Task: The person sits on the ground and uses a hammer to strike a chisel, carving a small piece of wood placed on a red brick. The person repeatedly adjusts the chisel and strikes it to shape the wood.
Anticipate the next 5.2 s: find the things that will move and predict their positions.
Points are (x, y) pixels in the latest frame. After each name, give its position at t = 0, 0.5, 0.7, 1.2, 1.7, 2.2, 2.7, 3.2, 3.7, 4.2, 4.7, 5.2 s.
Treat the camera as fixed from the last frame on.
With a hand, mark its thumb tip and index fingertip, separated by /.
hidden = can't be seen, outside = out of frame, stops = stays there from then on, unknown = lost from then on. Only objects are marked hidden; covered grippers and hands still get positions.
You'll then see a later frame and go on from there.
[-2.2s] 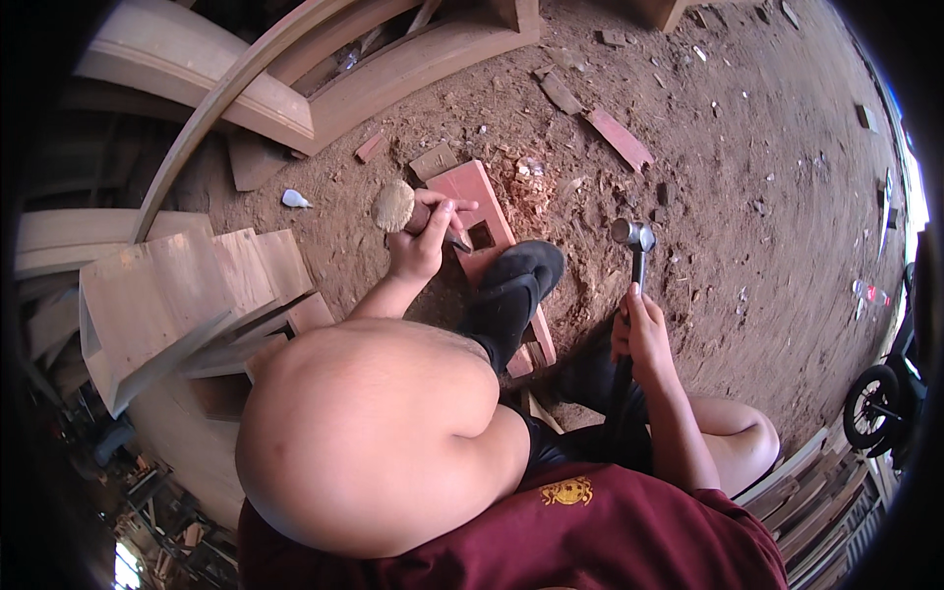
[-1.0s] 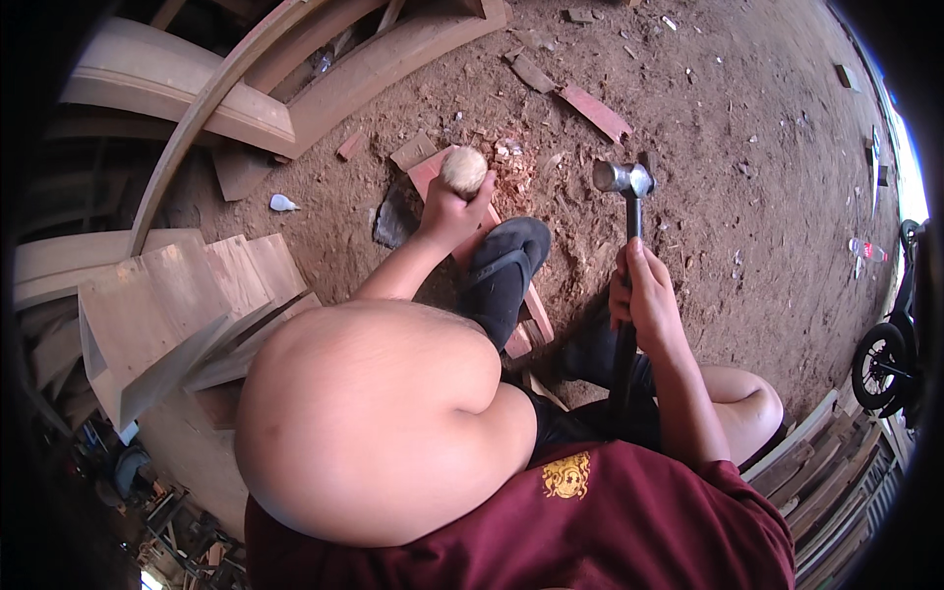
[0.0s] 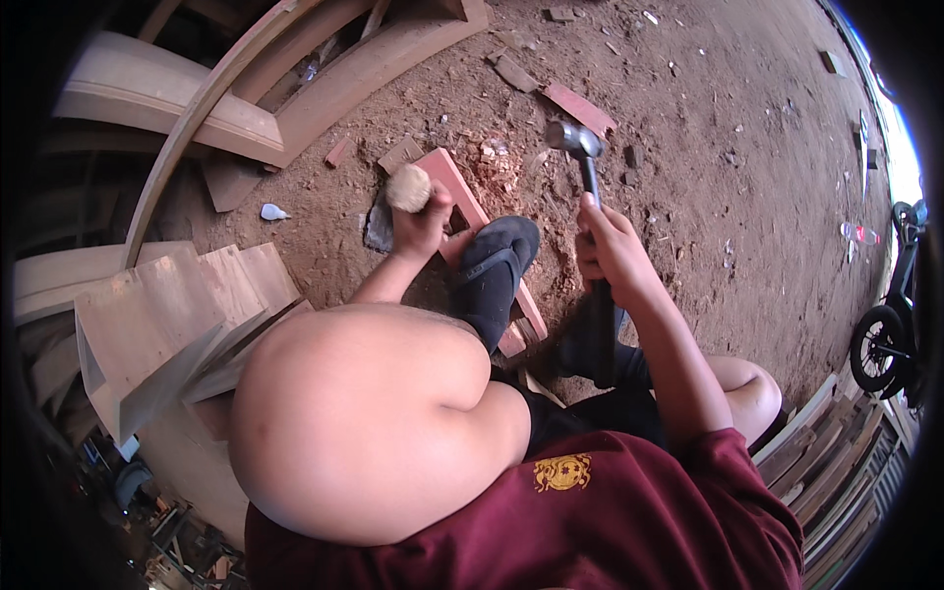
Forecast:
ball-peen hammer: (590, 192) (593, 188) (569, 178) (532, 123) (485, 221) (534, 207) (503, 209) (453, 215) (459, 232) (456, 247) stops
wooden-handled chisel: (420, 201) (436, 195) (429, 202) (436, 209) (454, 223) (449, 216) (440, 223) (429, 231) (434, 233) (426, 244) (438, 246) (436, 242)
left hand: (447, 196)/(443, 197) (373, 178)/(449, 191) (384, 170)/(437, 197) (410, 175)/(441, 186) (438, 188)/(462, 185) (442, 197)/(449, 191) (435, 187)/(441, 194) (414, 199)/(432, 197) (432, 203)/(439, 186) (421, 208)/(432, 189) (422, 211)/(433, 192) (408, 197)/(432, 185)
right hand: (588, 193)/(586, 228) (600, 191)/(588, 233) (583, 179)/(570, 227) (550, 126)/(538, 217) (489, 235)/(519, 254) (540, 215)/(544, 252) (497, 227)/(509, 256) (454, 235)/(479, 257) (467, 246)/(488, 271) (459, 259)/(482, 272) (467, 268)/(477, 280) (464, 269)/(476, 284)

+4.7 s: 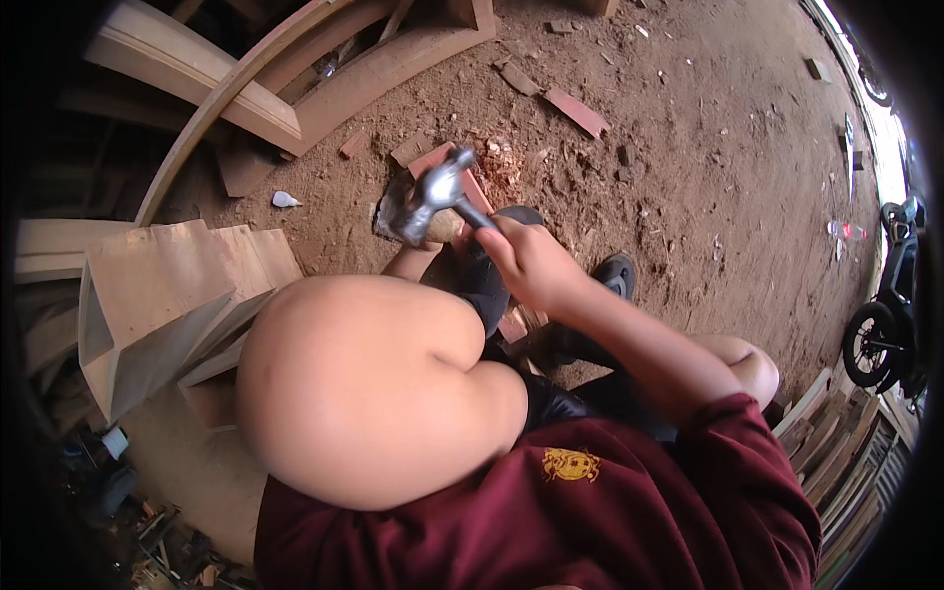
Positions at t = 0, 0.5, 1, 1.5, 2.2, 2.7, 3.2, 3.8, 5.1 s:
ball-peen hammer: (479, 221) (474, 219) (455, 211) (452, 205) (472, 230) (589, 235) (591, 226) (594, 219) (456, 212)
wooden-handled chisel: (445, 230) (443, 227) (440, 226) (437, 223) (443, 233) (405, 221) (372, 202) (417, 227) (444, 221)
left hand: (432, 196)/(441, 182) (420, 184)/(440, 176) (432, 187)/(432, 196) (417, 196)/(432, 162) (420, 193)/(436, 205) (367, 197)/(400, 207) (334, 170)/(369, 185) (387, 191)/(414, 208) (425, 182)/(442, 194)
right hand: (479, 233)/(485, 251) (476, 234)/(484, 256) (463, 229)/(472, 251) (462, 226)/(473, 248) (475, 247)/(497, 255) (594, 234)/(591, 267) (599, 224)/(593, 261) (605, 216)/(596, 257) (466, 234)/(475, 249)

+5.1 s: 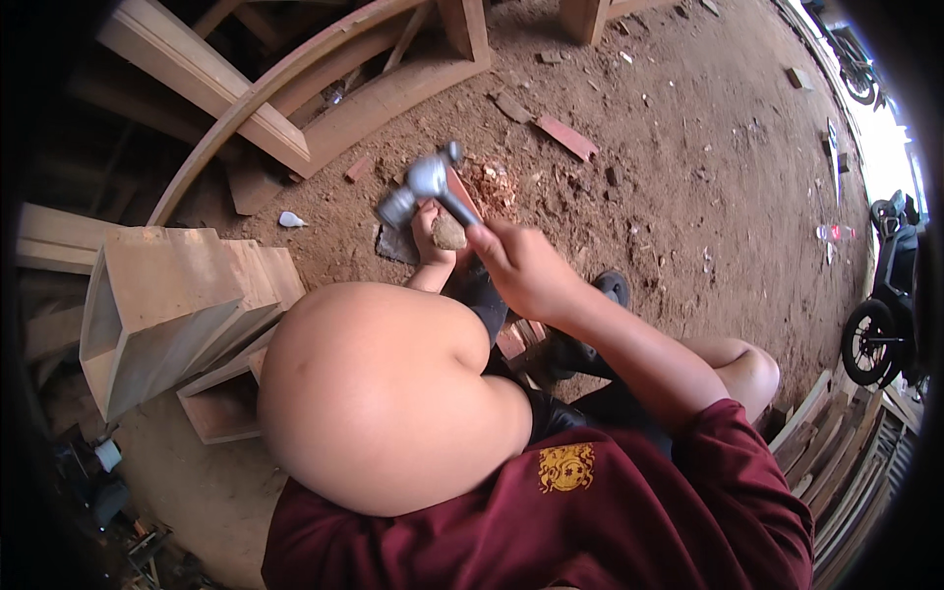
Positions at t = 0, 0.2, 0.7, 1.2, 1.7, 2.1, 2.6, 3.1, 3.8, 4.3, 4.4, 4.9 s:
ball-peen hammer: (465, 217) (502, 201) (480, 249) (483, 216) (510, 249) (542, 229) (499, 246) (601, 240) (588, 234) (594, 237) stops
wooden-handled chisel: (450, 236) (452, 233) (459, 235) (461, 233) (463, 226) (459, 226) (456, 238) (387, 252) (407, 207) (417, 201) (418, 199) (426, 178)
left hand: (433, 198)/(448, 211) (435, 198)/(451, 209) (439, 201)/(455, 210) (439, 198)/(453, 205) (451, 198)/(462, 202) (446, 203)/(456, 214) (425, 196)/(452, 206) (345, 228)/(390, 238) (360, 189)/(416, 199) (358, 198)/(425, 194) (360, 197)/(427, 194) (367, 168)/(432, 177)
right hand: (474, 235)/(481, 253) (485, 223)/(488, 239) (488, 235)/(497, 254) (507, 214)/(507, 244) (514, 234)/(522, 255) (518, 229)/(522, 259) (497, 246)/(510, 270) (606, 254)/(603, 284) (595, 252)/(592, 283) (600, 254)/(596, 285) stops

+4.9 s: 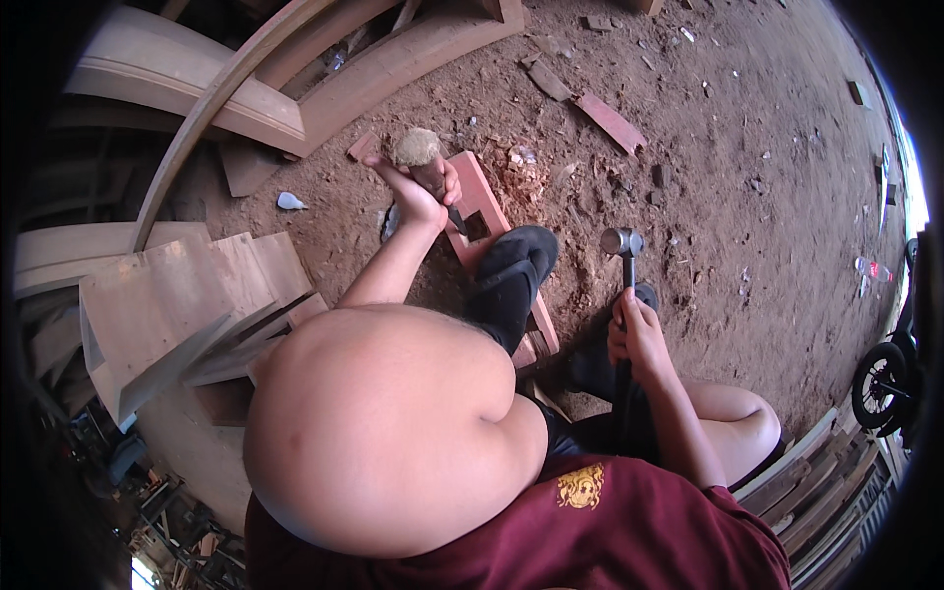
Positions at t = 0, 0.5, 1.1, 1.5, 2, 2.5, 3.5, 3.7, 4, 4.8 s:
ball-peen hammer: (628, 282) (627, 281) (504, 341) (514, 341) (609, 267) (642, 284) (586, 331) (586, 331) (586, 331) (625, 287)
wooden-handled chisel: (431, 176) (436, 208) (450, 219) (453, 218) (372, 222) hidden (121, 288) (105, 268) (119, 190) (208, 162)
reddish wooden beam with square holes: (485, 252) (485, 252) (485, 252) (485, 252) (485, 252) (485, 252) (488, 250) (468, 226) (473, 225) (463, 223)
left hand: (357, 166)/(439, 172) (371, 198)/(443, 196) (417, 187)/(445, 174) (444, 189)/(465, 189) (307, 220)/(367, 202) unknown
right hand: (630, 288)/(620, 319) (634, 287)/(621, 319) (504, 247)/(527, 258) (507, 239)/(523, 261) (592, 252)/(588, 272) (614, 255)/(620, 254) (485, 272)/(500, 222) (466, 254)/(472, 207) (496, 253)/(511, 201) (598, 232)/(599, 227)

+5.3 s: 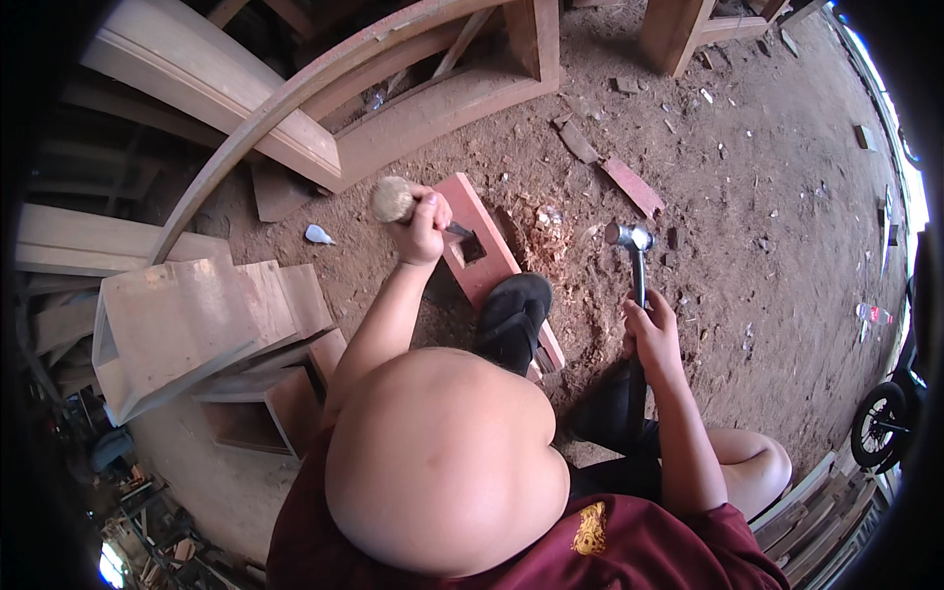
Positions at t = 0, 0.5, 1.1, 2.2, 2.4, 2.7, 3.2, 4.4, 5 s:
ball-peen hammer: (639, 288) (634, 292) (626, 291) (564, 247) (528, 244) (457, 261) (286, 422) (579, 284) (454, 287)
wooden-handled chisel: (420, 212) (411, 228) (417, 220) (426, 206) (419, 230) (417, 239) (477, 227) (406, 234) (465, 240)
left hand: (435, 198)/(434, 201) (415, 207)/(418, 215) (432, 205)/(433, 211) (442, 207)/(446, 207) (443, 223)/(441, 213) (445, 231)/(442, 241) (498, 218)/(494, 219) (425, 220)/(426, 233) (485, 231)/(479, 233)
right hand: (628, 302)/(628, 298) (622, 308)/(622, 298) (626, 303)/(625, 297) (632, 255)/(624, 249) (613, 255)/(609, 244) (584, 259)/(579, 246) (571, 256)/(562, 272) (607, 284)/(601, 313) (523, 271)/(541, 289)

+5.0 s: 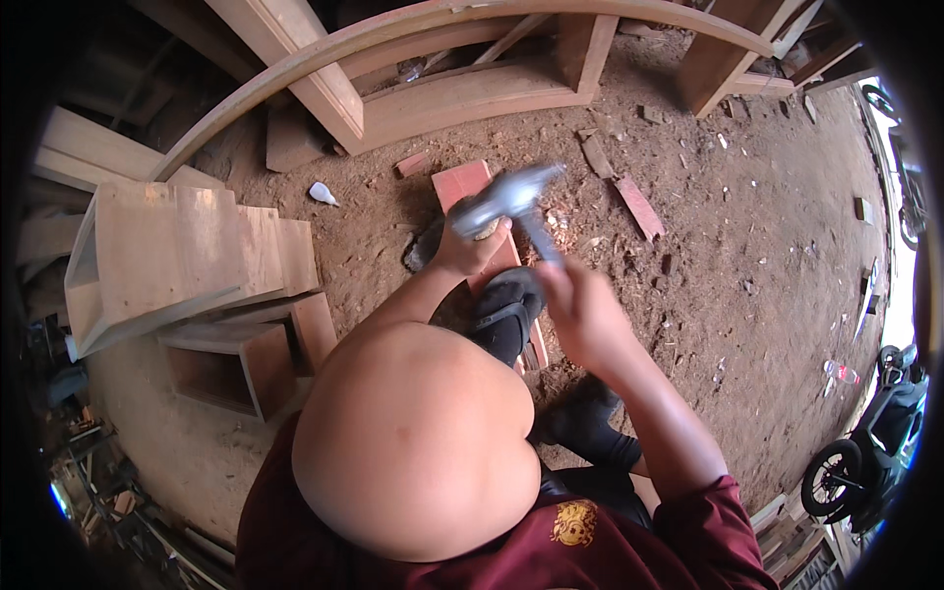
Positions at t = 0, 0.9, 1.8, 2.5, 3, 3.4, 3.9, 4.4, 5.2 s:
ball-peen hammer: (546, 251) (594, 270) (562, 266) (606, 272) (578, 252) (524, 262) (535, 241) (509, 271) (560, 247)
wooden-handled chisel: (484, 227) (442, 224) (477, 230) (425, 225) (471, 224) (472, 242) (447, 240) (463, 242) (457, 229)
left hand: (505, 223)/(499, 223) (469, 214)/(468, 222) (513, 228)/(512, 212) (451, 214)/(453, 224) (501, 217)/(494, 224) (508, 226)/(504, 211) (490, 230)/(483, 240) (503, 234)/(500, 227) (481, 223)/(478, 228)
right hand: (552, 263)/(559, 285) (595, 277)/(586, 308) (542, 276)/(553, 294) (607, 279)/(593, 309) (563, 267)/(560, 288) (536, 274)/(542, 299) (535, 272)/(529, 290) (521, 277)/(532, 304) (563, 259)/(556, 291)

